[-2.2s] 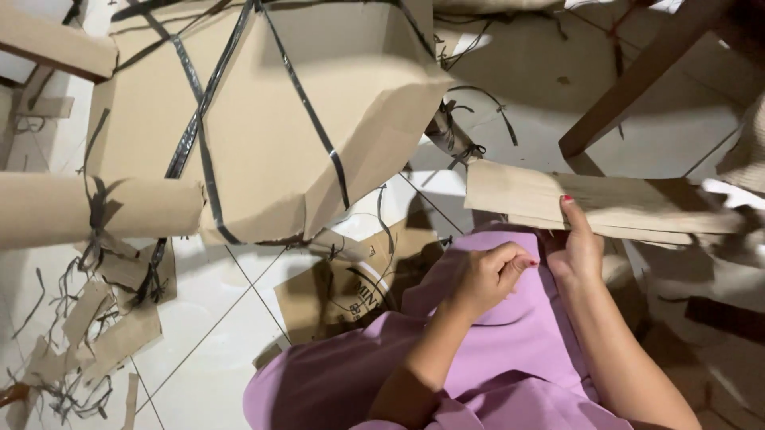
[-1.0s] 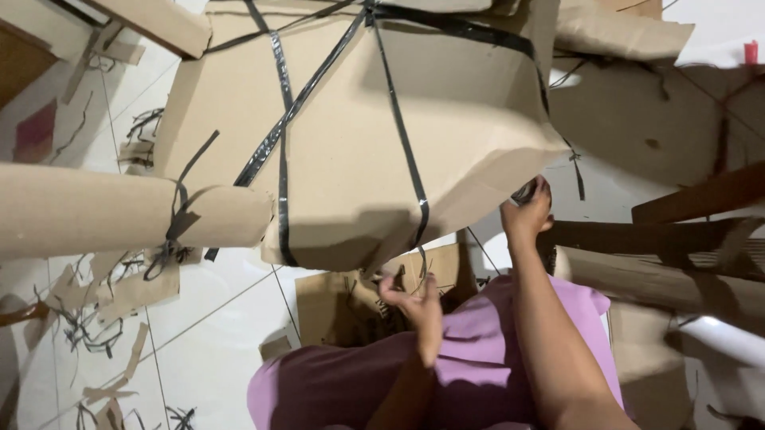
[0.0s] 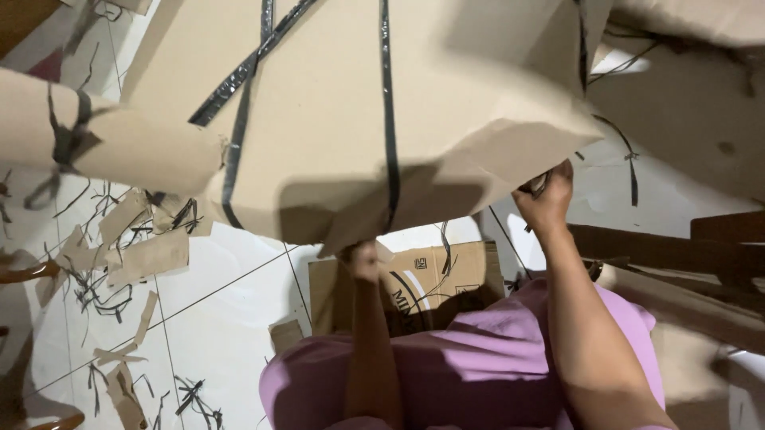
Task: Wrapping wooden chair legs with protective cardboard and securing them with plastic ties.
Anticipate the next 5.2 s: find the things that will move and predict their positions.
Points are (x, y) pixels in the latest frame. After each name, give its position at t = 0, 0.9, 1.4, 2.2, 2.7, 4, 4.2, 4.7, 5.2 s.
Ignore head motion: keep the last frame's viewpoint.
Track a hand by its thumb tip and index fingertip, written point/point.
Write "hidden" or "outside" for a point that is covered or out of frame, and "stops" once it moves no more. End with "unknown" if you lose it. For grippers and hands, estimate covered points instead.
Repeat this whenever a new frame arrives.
cardboard-wrapped wooden chair: (353, 107) (296, 125) (280, 142) (319, 116) (337, 102) (360, 73) (385, 78) (401, 63) (374, 97)
left hand: (375, 243)/(372, 246) (333, 221)/(299, 211) (331, 225)/(313, 221) (328, 234)/(334, 231) (340, 222)/(322, 221) (323, 205)/(289, 183) (321, 191)/(280, 169) (333, 192)/(298, 170) (351, 255)/(313, 249)
right hand: (518, 190)/(541, 159) (485, 189)/(499, 164) (475, 182)/(478, 166) (479, 190)/(494, 168) (482, 184)/(497, 169) (475, 181)/(489, 169) (473, 185)/(491, 166) (500, 176)/(525, 151) (500, 185)/(520, 160)

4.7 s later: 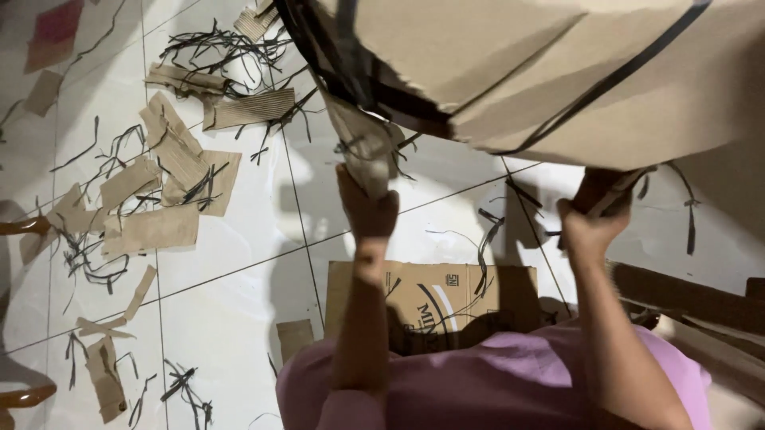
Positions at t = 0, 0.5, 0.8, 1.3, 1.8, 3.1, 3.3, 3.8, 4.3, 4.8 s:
cardboard-wrapped wooden chair: (526, 72) (471, 96) (417, 96) (354, 117) (355, 138) (373, 163) (376, 143) (336, 145) (287, 161) (218, 194)
left hand: (387, 194)/(354, 165) (388, 261)/(352, 250) (359, 259)/(358, 260) (347, 273)/(302, 256) (326, 281)/(317, 307) (331, 279)/(279, 264) (325, 274)/(274, 259) (288, 264)/(253, 259) (426, 283)/(405, 267) (388, 280)/(365, 271)
right hand: (563, 203)/(596, 182) (563, 213)/(591, 190) (548, 226)/(565, 214) (508, 229)/(526, 213) (491, 218)/(516, 201) (509, 276)/(551, 262) (493, 259)/(531, 228) (448, 257)/(460, 254) (390, 311)/(405, 286) (367, 328)/(371, 289)

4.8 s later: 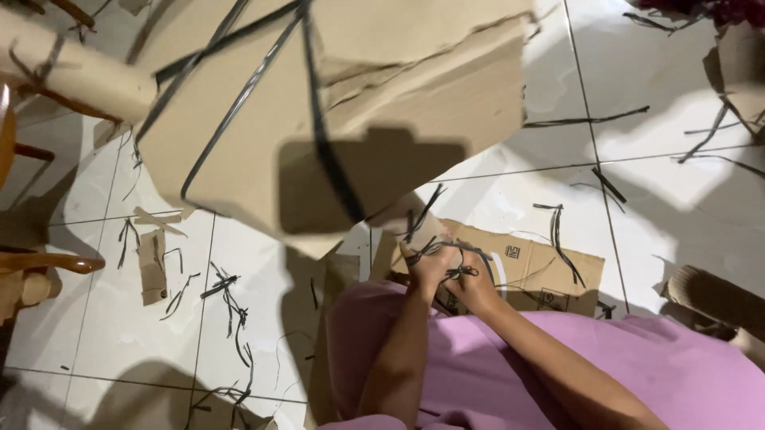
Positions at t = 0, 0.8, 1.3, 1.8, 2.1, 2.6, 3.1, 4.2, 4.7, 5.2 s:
cardboard-wrapped wooden chair: (323, 107) (275, 117) (252, 123) (245, 121) (248, 120) (257, 127) (262, 131) (254, 164) (244, 158) (227, 119)
left hand: (459, 233)/(438, 219) (417, 236)/(403, 229) (373, 235)/(351, 241) (342, 234)/(313, 232) (339, 237)/(312, 236) (333, 235)/(304, 235) (321, 220)/(288, 229) (265, 258)/(270, 243) (373, 226)/(369, 218) (486, 206)/(475, 191)
right hand: (430, 272)/(443, 237) (402, 283)/(412, 255) (388, 286)/(389, 265) (426, 232)/(429, 222) (447, 185)/(462, 162) (432, 176)/(453, 142) (391, 271)/(400, 236) (362, 312)/(366, 286) (395, 295)/(392, 279) (510, 191)/(512, 178)

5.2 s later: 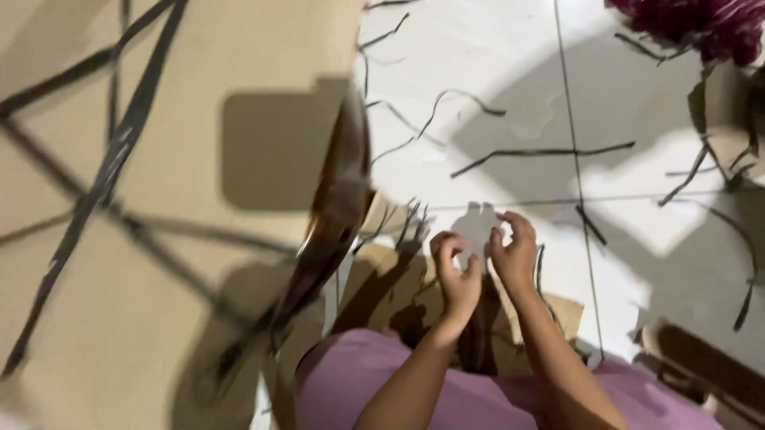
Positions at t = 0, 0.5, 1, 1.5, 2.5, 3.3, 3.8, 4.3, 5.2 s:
black plastic tie: (540, 153) (555, 198) (580, 290) (550, 314) (633, 250) hidden hidden hidden hidden
curved black plastic tie: (732, 227) (732, 227) (732, 227) (732, 227) (732, 227) (744, 237) (667, 270) (646, 293) (659, 356)
left hand: (474, 260)/(464, 244) (473, 254)/(468, 237) (517, 311)/(522, 312) (528, 356)/(519, 361) (663, 199)/(654, 219) (655, 219)/(656, 210) (655, 222)/(656, 211) (667, 205)/(665, 202) (551, 328)/(579, 328)
right hand: (494, 231)/(497, 217) (495, 234)/(495, 226) (515, 322)/(512, 310) (551, 356)/(554, 348) (631, 277)/(639, 268) (726, 238)/(752, 241) (635, 240)/(630, 248) (643, 333)/(633, 340) (648, 384)/(656, 394)

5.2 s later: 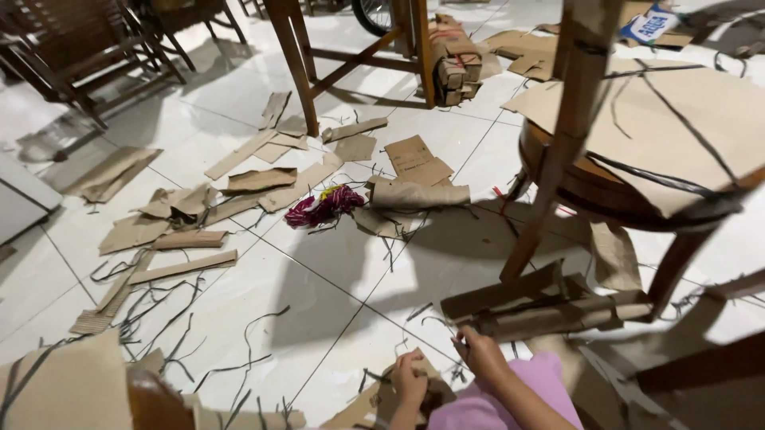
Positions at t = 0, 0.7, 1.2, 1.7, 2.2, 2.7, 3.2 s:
curved black plastic tie: (442, 325) (491, 390) (517, 372) (544, 310) (511, 318) (512, 294) (514, 299)
wooden chair with bare legs and cardboard-covered seat: (639, 143) (639, 143) (639, 143) (639, 143) (639, 143) (620, 180) (610, 189)
left hand: (416, 374)/(423, 357) (490, 395)/(498, 398) (499, 371)/(509, 371) (537, 302)/(540, 304) (505, 327)/(506, 319) (499, 306)/(505, 293) (501, 299)/(507, 287)
right hand: (453, 341)/(460, 342) (496, 399)/(501, 388) (529, 384)/(533, 372) (548, 313)/(551, 309) (522, 310)/(530, 298) (519, 252)/(532, 243) (517, 269)/(523, 267)

